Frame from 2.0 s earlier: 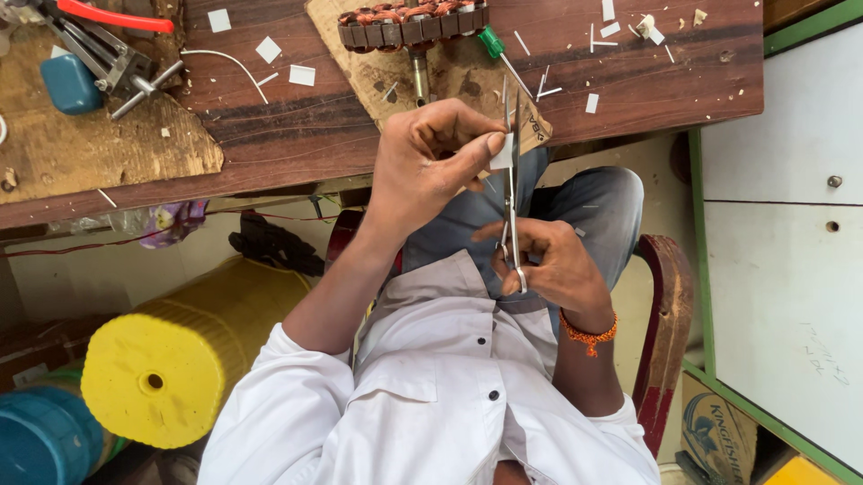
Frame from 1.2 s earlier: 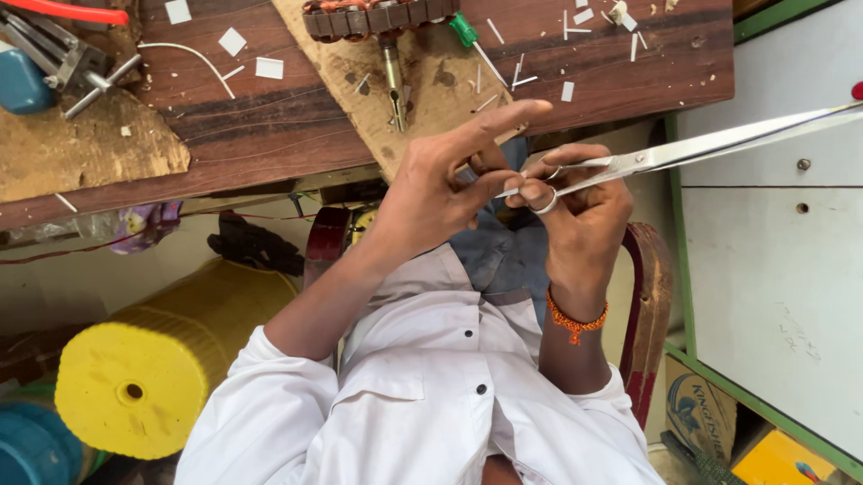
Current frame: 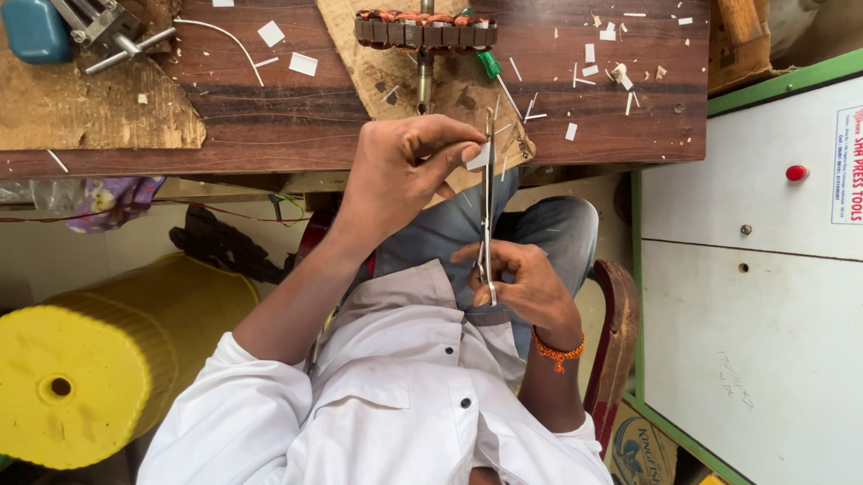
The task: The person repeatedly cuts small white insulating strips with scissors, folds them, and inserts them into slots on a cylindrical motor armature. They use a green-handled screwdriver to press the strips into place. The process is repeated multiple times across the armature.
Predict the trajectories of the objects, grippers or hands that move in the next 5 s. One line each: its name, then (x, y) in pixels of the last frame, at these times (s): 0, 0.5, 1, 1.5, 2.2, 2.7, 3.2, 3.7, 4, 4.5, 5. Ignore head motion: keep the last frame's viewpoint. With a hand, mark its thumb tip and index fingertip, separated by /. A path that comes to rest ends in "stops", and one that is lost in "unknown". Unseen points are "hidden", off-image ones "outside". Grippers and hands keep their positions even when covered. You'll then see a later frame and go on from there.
steel scissors: (488, 209) (485, 219) (500, 219) (544, 168) (497, 212) (503, 216) (583, 145) (578, 88) stops
small white insulating strip: (477, 158) (475, 158) (493, 158) (483, 135) (494, 154) (493, 147) (442, 205) (465, 191) (450, 201) (473, 204) (470, 193)
left hand: (473, 146)/(481, 137) (473, 140)/(471, 141) (492, 142)/(490, 141) (482, 128)/(460, 128) (489, 148)/(493, 136) (493, 138)/(497, 135) (430, 194)/(439, 193) (451, 191)/(458, 163) (438, 195)/(442, 193) (462, 199)/(470, 197) (458, 191)/(458, 187)
right hand: (467, 303)/(457, 261) (468, 297)/(465, 269) (484, 289)/(483, 279) (506, 235)/(499, 202) (469, 303)/(458, 239) (473, 283)/(472, 255) (595, 194)/(606, 154) (474, 198)/(480, 171) (456, 200)/(465, 187) (475, 208)/(487, 202) (474, 188)/(480, 179)

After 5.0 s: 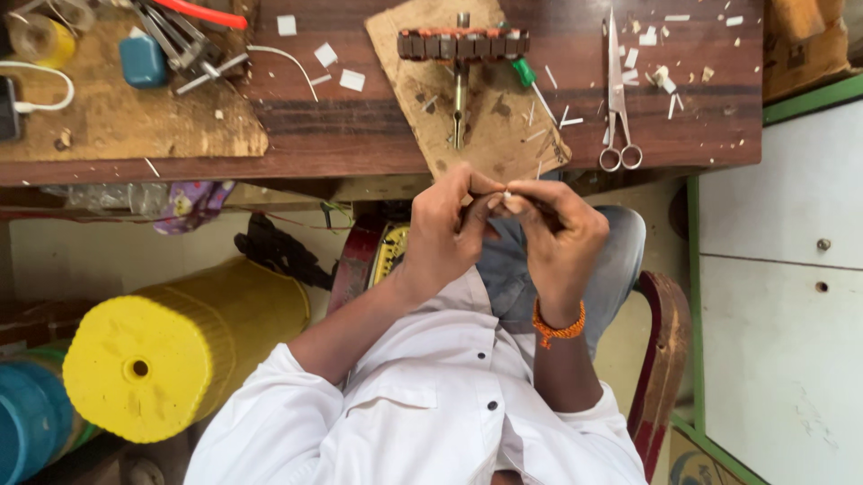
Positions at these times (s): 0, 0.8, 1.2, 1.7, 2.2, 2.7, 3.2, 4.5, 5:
small white insulating strip: (506, 198) (546, 177) (504, 190) (514, 200) (518, 189) (512, 196) (493, 226) (499, 102) (485, 111)
left hand: (494, 196)/(494, 192) (528, 180)/(541, 167) (493, 195)/(495, 181) (509, 202)/(504, 198) (502, 194)/(506, 188) (494, 197)/(498, 180) (486, 244)/(489, 213) (511, 308)/(522, 293) (514, 287)/(522, 275)
right hand: (509, 193)/(516, 184) (554, 173)/(561, 162) (505, 189)/(514, 180) (519, 198)/(530, 192) (528, 185)/(527, 173) (514, 197)/(522, 181) (508, 218)/(507, 213) (506, 103)/(512, 102) (492, 111)/(501, 109)

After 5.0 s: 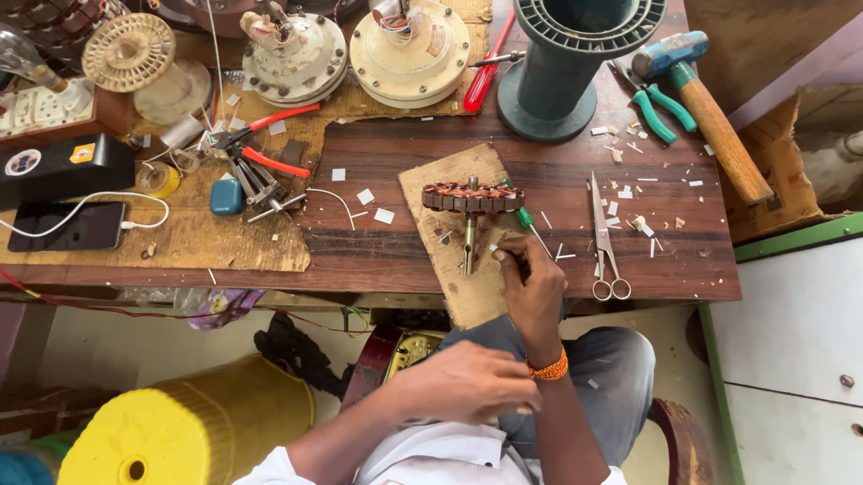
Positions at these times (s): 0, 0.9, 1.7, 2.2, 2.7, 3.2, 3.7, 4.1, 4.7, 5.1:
small white insulating strip: (494, 249) (498, 252) (515, 220) (511, 220) (502, 223) (498, 222) (508, 220) (510, 217) stops
copper-wound motor armature: (473, 199) (473, 199) (481, 205) (484, 207) (482, 207) (478, 206) (490, 208) (490, 205) (496, 204) (496, 202)
left hand: (521, 416)/(528, 404) (485, 257)/(488, 214) (484, 221)/(492, 181) (488, 222)/(501, 182) (488, 226)/(514, 192) (497, 224)/(504, 184) (503, 222)/(505, 186) stops
right hand: (499, 250)/(508, 248) (504, 256)/(511, 248) (523, 222)/(531, 221) (519, 220)/(521, 222) (511, 221)/(514, 218) (507, 227)/(506, 223) (515, 228)/(515, 220) (517, 222)/(513, 217) stops

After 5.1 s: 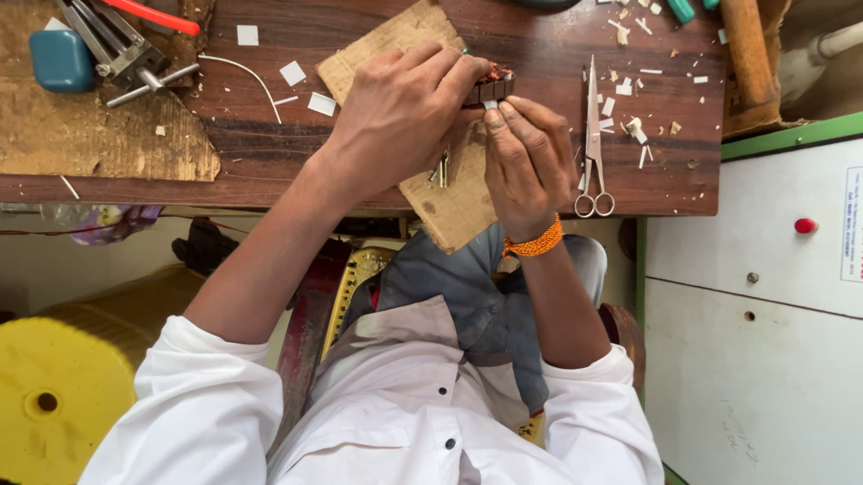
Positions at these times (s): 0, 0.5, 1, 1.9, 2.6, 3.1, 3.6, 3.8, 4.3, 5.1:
small white insulating strip: (491, 105) (488, 102) (469, 104) (429, 120) (437, 122) (458, 114) (448, 113) (448, 116) (448, 114) hidden
copper-wound motor armature: (469, 89) (467, 88) (455, 91) (437, 101) (439, 102) (447, 96) (436, 96) (434, 99) (436, 102) (442, 96)
left hand: (478, 114)/(477, 61) (478, 113)/(478, 60) (464, 116)/(477, 61) (451, 122)/(444, 79) (431, 90)/(429, 19) (454, 102)/(432, 28) (444, 121)/(429, 77) (444, 119)/(432, 79) (451, 118)/(431, 85) (450, 115)/(448, 73)
right hand: (487, 110)/(491, 106) (496, 112)/(492, 102) (479, 112)/(478, 102) (454, 112)/(459, 67) (449, 125)/(449, 54) (457, 124)/(477, 63) (452, 114)/(469, 64) (450, 115)/(467, 65) (450, 108)/(462, 63) (472, 104)/(467, 57)

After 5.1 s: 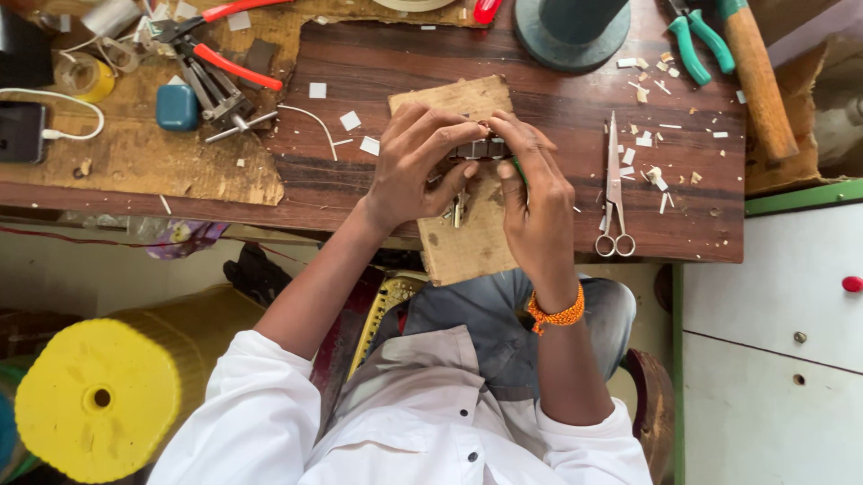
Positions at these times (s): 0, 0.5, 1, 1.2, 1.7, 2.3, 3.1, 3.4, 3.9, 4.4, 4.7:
copper-wound motor armature: (472, 147) (466, 147) (472, 145) (473, 142) (484, 147) (482, 144) (488, 147) (489, 146) (496, 151) (506, 156) (498, 153)
green-handled screwdriver: (518, 167) (518, 167) (524, 162) (558, 149) (585, 190) (558, 188) (547, 213) (548, 204) (595, 157) (587, 158) (598, 148)
left hand: (479, 162)/(479, 128) (467, 165)/(460, 134) (487, 165)/(471, 128) (497, 160)/(477, 129) (502, 170)/(499, 123) (511, 172)/(500, 115) (506, 167)/(507, 123) (507, 164)/(507, 120) (519, 172)/(510, 127) (526, 174)/(522, 133) (516, 178)/(518, 134)
right hand: (497, 154)/(495, 116) (567, 180)/(564, 152) (523, 171)/(537, 135) (546, 166)/(559, 123) (576, 189)/(614, 158) (536, 183)/(567, 150) (522, 189)/(532, 175) (523, 185)/(532, 169) (570, 148)/(574, 133) (551, 145)/(565, 122) (566, 141)/(572, 116)

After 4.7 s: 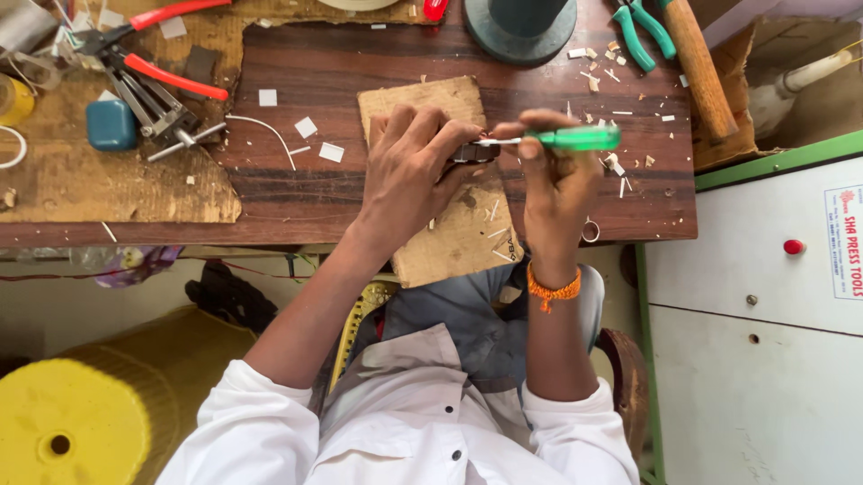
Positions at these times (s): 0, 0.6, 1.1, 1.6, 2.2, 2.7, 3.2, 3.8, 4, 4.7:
steel scissors: (589, 226) (589, 226) (589, 226) (589, 226) (589, 226) (589, 226) (589, 226) (578, 181) (575, 199) (484, 310)
copper-wound motor armature: (458, 151) (431, 139) (432, 134) (434, 141) (418, 142) stops
green-handled screwdriver: (553, 140) (550, 140) (552, 178) (511, 189) (554, 160) (468, 158) stops
small white insulating strip: (332, 152) (332, 152) (332, 152) (332, 152) (332, 152) (332, 152) (329, 153) (332, 231) (365, 239) (483, 265)
small white insulating square: (306, 127) (306, 127) (306, 127) (306, 127) (309, 129) (312, 130) (307, 171) stops
left hand: (478, 174)/(476, 131) (419, 159)/(399, 78) (430, 147)/(426, 110) (440, 161)/(457, 114) (385, 131)/(355, 65) (314, 133)/(310, 111) (362, 214)/(335, 155) (334, 234)/(328, 226) (363, 242)/(357, 221) (473, 252)/(473, 255)
right hand: (523, 136)/(526, 111) (551, 139)/(537, 123) (540, 173)/(533, 155) (482, 180)/(494, 159) (537, 156)/(537, 144) (542, 152)/(538, 132) (641, 207)/(634, 199) (580, 243)/(601, 222) (587, 259)/(610, 227) (464, 399)/(434, 339)

